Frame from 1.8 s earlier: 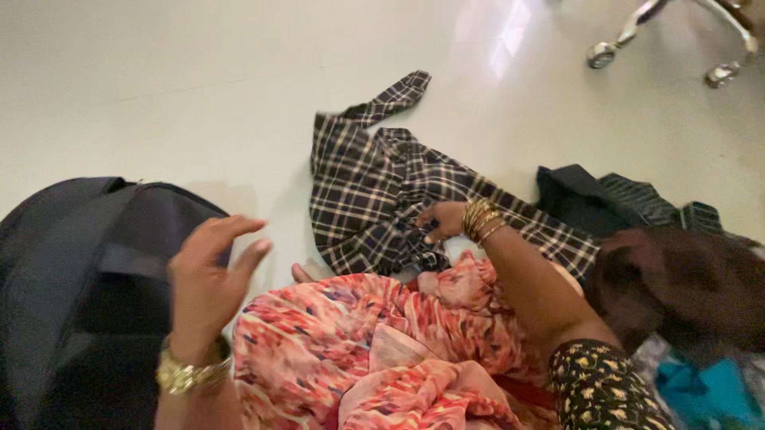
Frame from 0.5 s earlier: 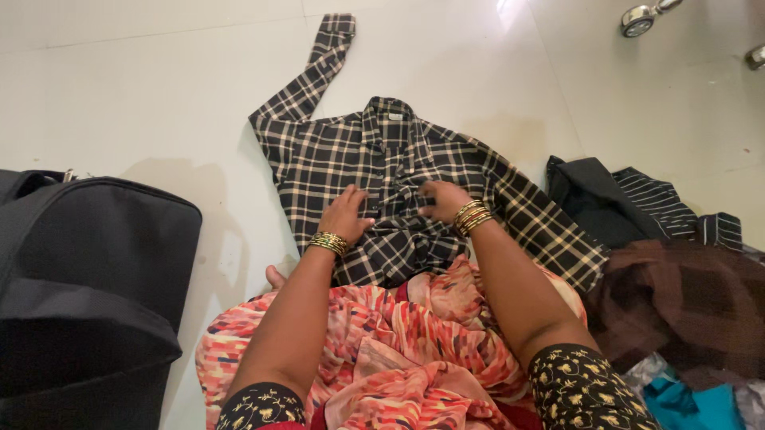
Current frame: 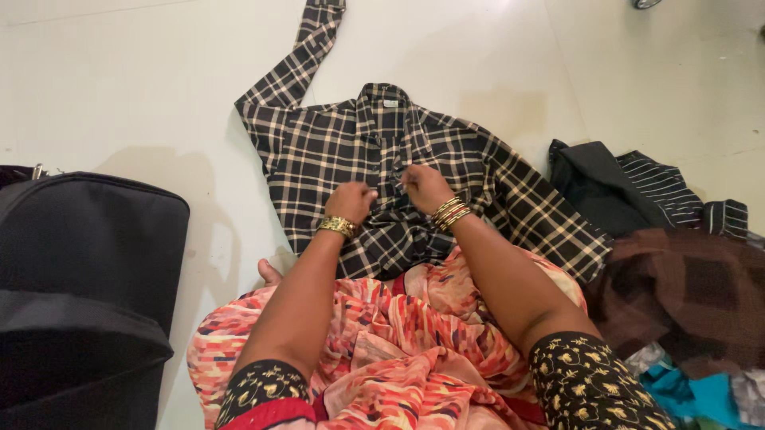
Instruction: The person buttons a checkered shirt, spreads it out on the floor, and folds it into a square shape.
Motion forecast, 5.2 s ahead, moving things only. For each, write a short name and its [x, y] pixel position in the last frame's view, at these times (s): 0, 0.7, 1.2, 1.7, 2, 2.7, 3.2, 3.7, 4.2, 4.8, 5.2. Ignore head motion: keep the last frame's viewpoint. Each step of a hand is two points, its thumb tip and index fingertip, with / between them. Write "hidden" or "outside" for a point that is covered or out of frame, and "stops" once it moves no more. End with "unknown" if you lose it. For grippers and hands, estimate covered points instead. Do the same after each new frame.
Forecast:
black and cream checkered shirt: [385, 182] [381, 186] [384, 192] [387, 194] [387, 207] [378, 220] stops
left hand: [375, 193]/[369, 195] [372, 176]/[368, 173] [371, 184]/[369, 182] [370, 182]/[367, 178] [365, 197]/[365, 194] [374, 196]/[375, 191] [370, 195]/[371, 189] [370, 196]/[370, 191] [368, 195]/[367, 191] [368, 192]/[363, 183] [367, 192]/[362, 183]
right hand: [409, 184]/[406, 180] [392, 197]/[398, 188] [394, 199]/[398, 194] [414, 168]/[418, 164] [406, 177]/[411, 163] [384, 193]/[393, 166] [382, 190]/[391, 163] [384, 193]/[392, 165] [371, 203]/[382, 166] [375, 202]/[388, 165] [375, 203]/[388, 166]

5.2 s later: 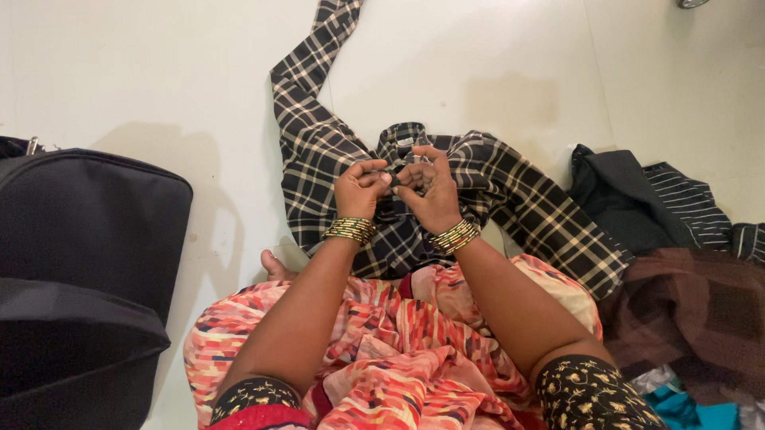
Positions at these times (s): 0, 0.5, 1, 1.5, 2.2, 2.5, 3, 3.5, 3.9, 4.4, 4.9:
black and cream checkered shirt: [393, 205] [393, 207] [394, 208] [395, 207] [413, 207] [416, 205] [410, 205] [407, 202] [412, 201] stops
left hand: [390, 175]/[384, 164] [388, 178]/[376, 167] [387, 180]/[372, 168] [393, 176]/[380, 161] [420, 196]/[403, 173] [409, 188]/[404, 183] [401, 184]/[399, 185] [401, 177]/[398, 177] [409, 183]/[406, 169] [407, 180]/[396, 164] [412, 184]/[408, 171]
right hand: [397, 188]/[415, 150] [395, 190]/[408, 152] [395, 188]/[410, 153] [396, 192]/[413, 149] [427, 164]/[442, 126] [431, 157]/[450, 126] [420, 189]/[428, 176] [410, 190]/[418, 161] [424, 174]/[431, 151] [426, 173]/[435, 149] [425, 173]/[437, 145]

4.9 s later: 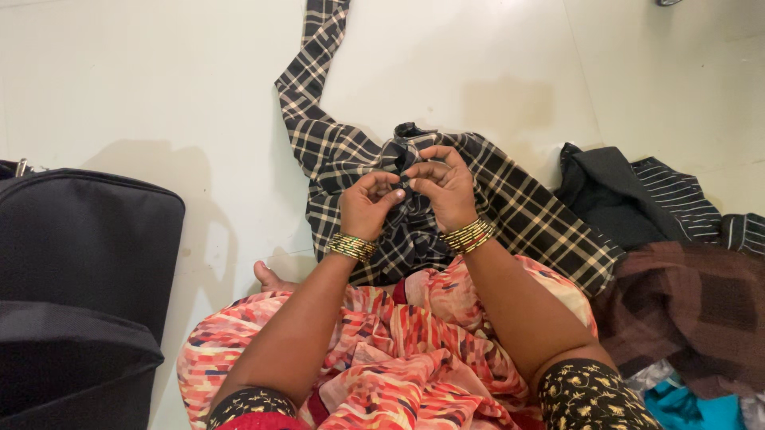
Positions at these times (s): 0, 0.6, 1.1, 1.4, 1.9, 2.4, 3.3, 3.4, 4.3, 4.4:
black and cream checkered shirt: [405, 210] [404, 210] [401, 212] [394, 213] [388, 215] [396, 212] stops
left hand: [403, 192]/[398, 180] [400, 192]/[397, 183] [400, 191]/[396, 189] [392, 186]/[391, 185] [376, 178]/[380, 176] [394, 186]/[393, 186] [392, 187]/[391, 182] [394, 190]/[392, 181] [390, 184]/[391, 183] [392, 184]/[392, 184]
right hand: [414, 181]/[424, 153] [413, 184]/[422, 155] [409, 185]/[416, 160] [408, 185]/[401, 175] [394, 194]/[407, 196] [411, 183]/[414, 175] [405, 184]/[406, 180] [412, 178]/[416, 174] [406, 189]/[404, 186] [413, 182]/[405, 188]

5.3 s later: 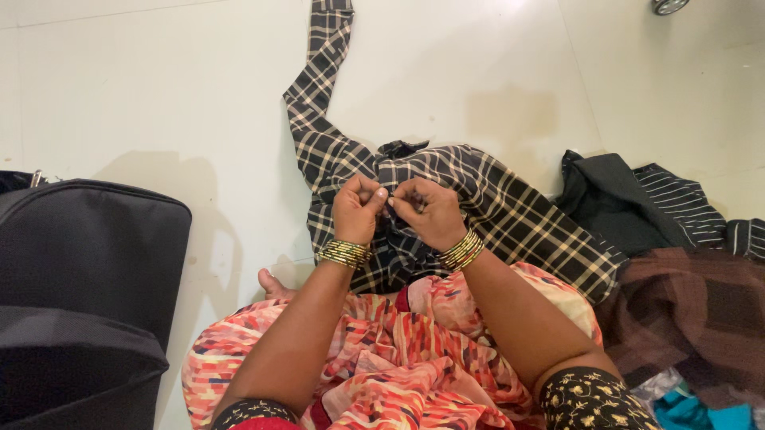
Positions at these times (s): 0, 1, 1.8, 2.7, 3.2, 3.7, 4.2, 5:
left hand: [384, 189]/[379, 193] [403, 201]/[396, 205] [387, 192]/[381, 176] [391, 194]/[387, 180] [390, 190]/[386, 179] [390, 191]/[377, 177] [393, 194]/[393, 187] [391, 192]/[392, 184]
right hand: [395, 201]/[401, 198] [413, 174]/[420, 152] [419, 178]/[434, 157] [403, 192]/[414, 164] [406, 190]/[418, 163] [408, 187]/[423, 162] [411, 187]/[420, 164] [404, 195]/[415, 164]

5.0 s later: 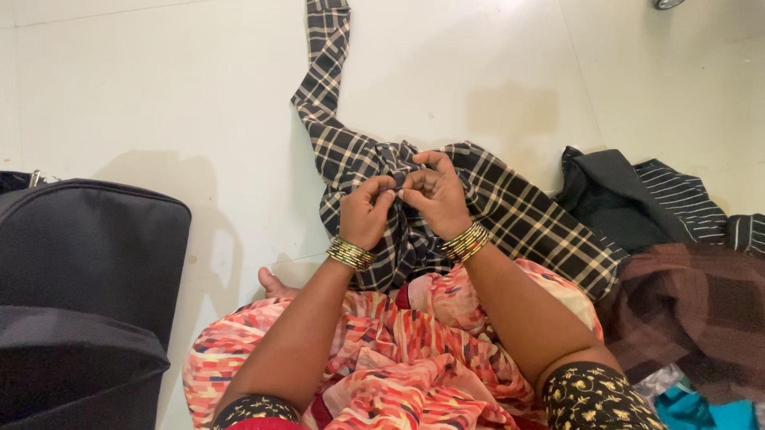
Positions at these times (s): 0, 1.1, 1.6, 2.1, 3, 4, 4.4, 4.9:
black and cream checkered shirt: [402, 215] [398, 215] [399, 210] [393, 210] [394, 212] [395, 214] [394, 211] [389, 205]
left hand: [391, 189]/[392, 181] [390, 188]/[381, 165] [389, 186]/[390, 186] [376, 181]/[362, 174] [391, 198]/[376, 170] [389, 199]/[376, 178] [390, 195]/[374, 172] [376, 185]/[366, 164]

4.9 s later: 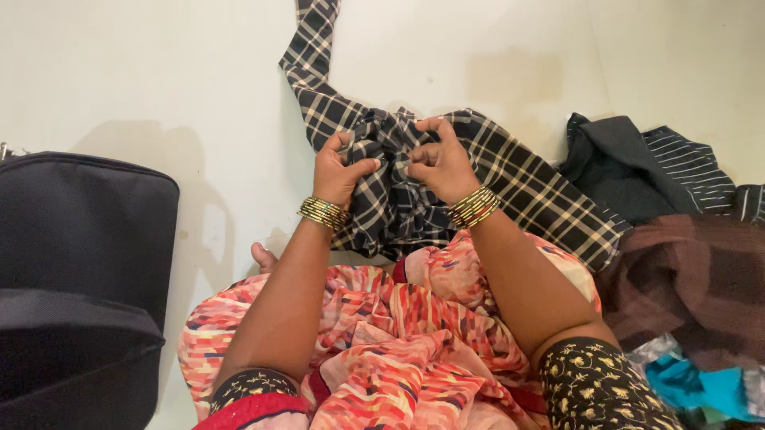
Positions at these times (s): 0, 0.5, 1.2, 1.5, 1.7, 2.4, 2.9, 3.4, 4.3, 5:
black and cream checkered shirt: [390, 183] [394, 189] [396, 192] [396, 193] [398, 194] [399, 192] [397, 193] [391, 194] [403, 197] [386, 195]
left hand: [376, 162]/[366, 140] [391, 176]/[375, 152] [389, 175]/[372, 156] [391, 177]/[370, 151] [393, 179]/[374, 157] [390, 170]/[359, 143] [396, 166]/[389, 177] [383, 162]/[382, 177] [408, 180]/[391, 175] [376, 154]/[373, 164]
right hand: [409, 170]/[419, 128] [404, 172]/[416, 133] [411, 165]/[416, 139] [406, 172]/[415, 141] [405, 174]/[416, 141] [407, 168]/[426, 135] [403, 166]/[422, 127] [393, 173]/[407, 134] [409, 159]/[429, 120] [382, 187]/[399, 146]

